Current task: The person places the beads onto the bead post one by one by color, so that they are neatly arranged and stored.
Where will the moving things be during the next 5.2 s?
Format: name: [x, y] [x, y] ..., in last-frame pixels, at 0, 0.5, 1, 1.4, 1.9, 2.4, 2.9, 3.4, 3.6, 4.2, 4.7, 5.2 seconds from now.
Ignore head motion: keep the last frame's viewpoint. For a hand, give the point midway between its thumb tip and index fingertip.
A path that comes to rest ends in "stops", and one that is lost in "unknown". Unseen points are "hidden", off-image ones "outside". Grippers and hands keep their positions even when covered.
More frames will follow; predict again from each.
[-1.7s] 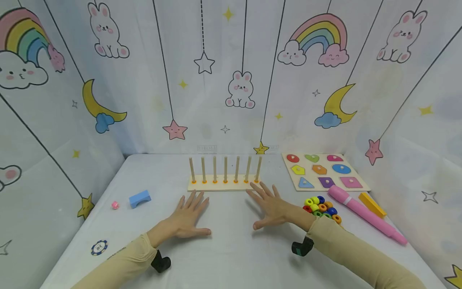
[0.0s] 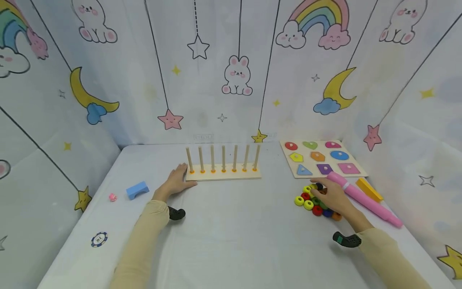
blue wooden bead: [329, 198] [329, 198] [329, 198] [328, 199] [310, 171] [267, 148] [216, 141] [190, 142] [187, 145] [192, 170] stops
right hand: [312, 186] [325, 187] [329, 191] [332, 193] [310, 169] [267, 146] [216, 139] [188, 140] [186, 142] [189, 141] [212, 134] [254, 141]

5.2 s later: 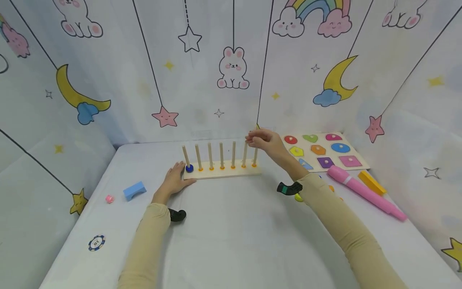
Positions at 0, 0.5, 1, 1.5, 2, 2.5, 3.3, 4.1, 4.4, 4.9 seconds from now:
blue wooden bead: [317, 179] [317, 179] [317, 179] [317, 179] [315, 177] [294, 157] [220, 134] [183, 143] [182, 145] [189, 165]
right hand: [252, 138] [298, 158] [325, 166] [320, 176] [317, 175] [297, 155] [222, 131] [182, 141] [181, 143] [189, 137]

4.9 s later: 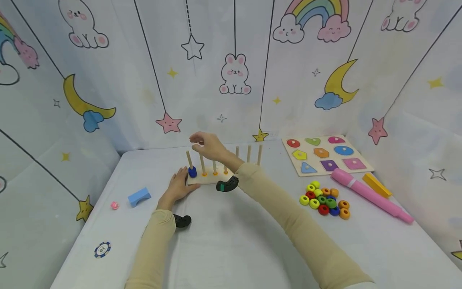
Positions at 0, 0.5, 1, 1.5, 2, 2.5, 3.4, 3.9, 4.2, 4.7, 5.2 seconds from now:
blue wooden bead: [334, 211] [334, 211] [334, 211] [334, 211] [334, 211] [334, 211] [335, 212] [334, 205] [323, 190] [285, 169] [241, 145]
right hand: [192, 142] [236, 126] [279, 140] [314, 157] [328, 177] [332, 199] [339, 212] [338, 203] [326, 189] [286, 170] [242, 145]

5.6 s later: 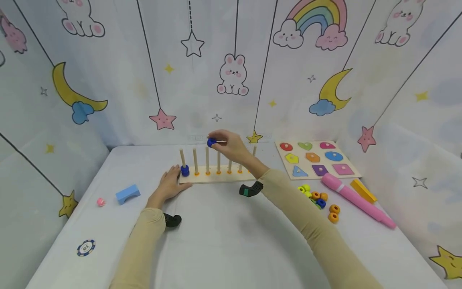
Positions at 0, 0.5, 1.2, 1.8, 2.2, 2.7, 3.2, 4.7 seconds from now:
blue wooden bead: [211, 142] [185, 143] [185, 165] stops
right hand: [210, 141] [184, 142] [181, 144] [210, 131] [236, 132] [267, 143] [287, 158] [324, 198]

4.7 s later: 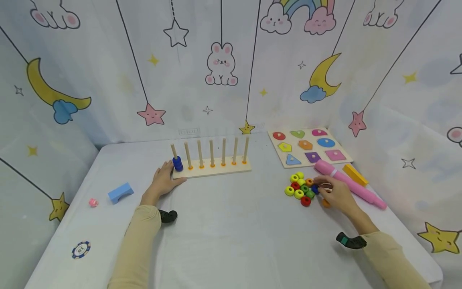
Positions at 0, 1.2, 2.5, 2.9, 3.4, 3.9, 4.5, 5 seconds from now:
blue wooden bead: [315, 189] [299, 172] [190, 140] [174, 142] [175, 157] stops
right hand: [318, 186] [299, 170] [188, 137] [171, 141] [170, 140] [194, 130] [240, 125] [275, 140]

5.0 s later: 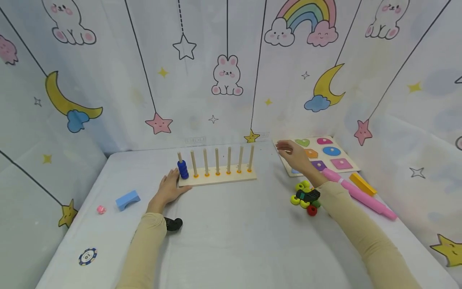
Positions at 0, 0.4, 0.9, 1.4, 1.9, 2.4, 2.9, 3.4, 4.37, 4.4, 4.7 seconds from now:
yellow wooden bead: [305, 184] [305, 184] [305, 184] [305, 183] [299, 171] [265, 150] [225, 138] [194, 147] [195, 175] stops
right hand: [280, 147] [300, 165] [306, 178] [306, 182] [300, 170] [266, 149] [225, 136] [193, 144] [194, 142] [196, 141] [216, 135]

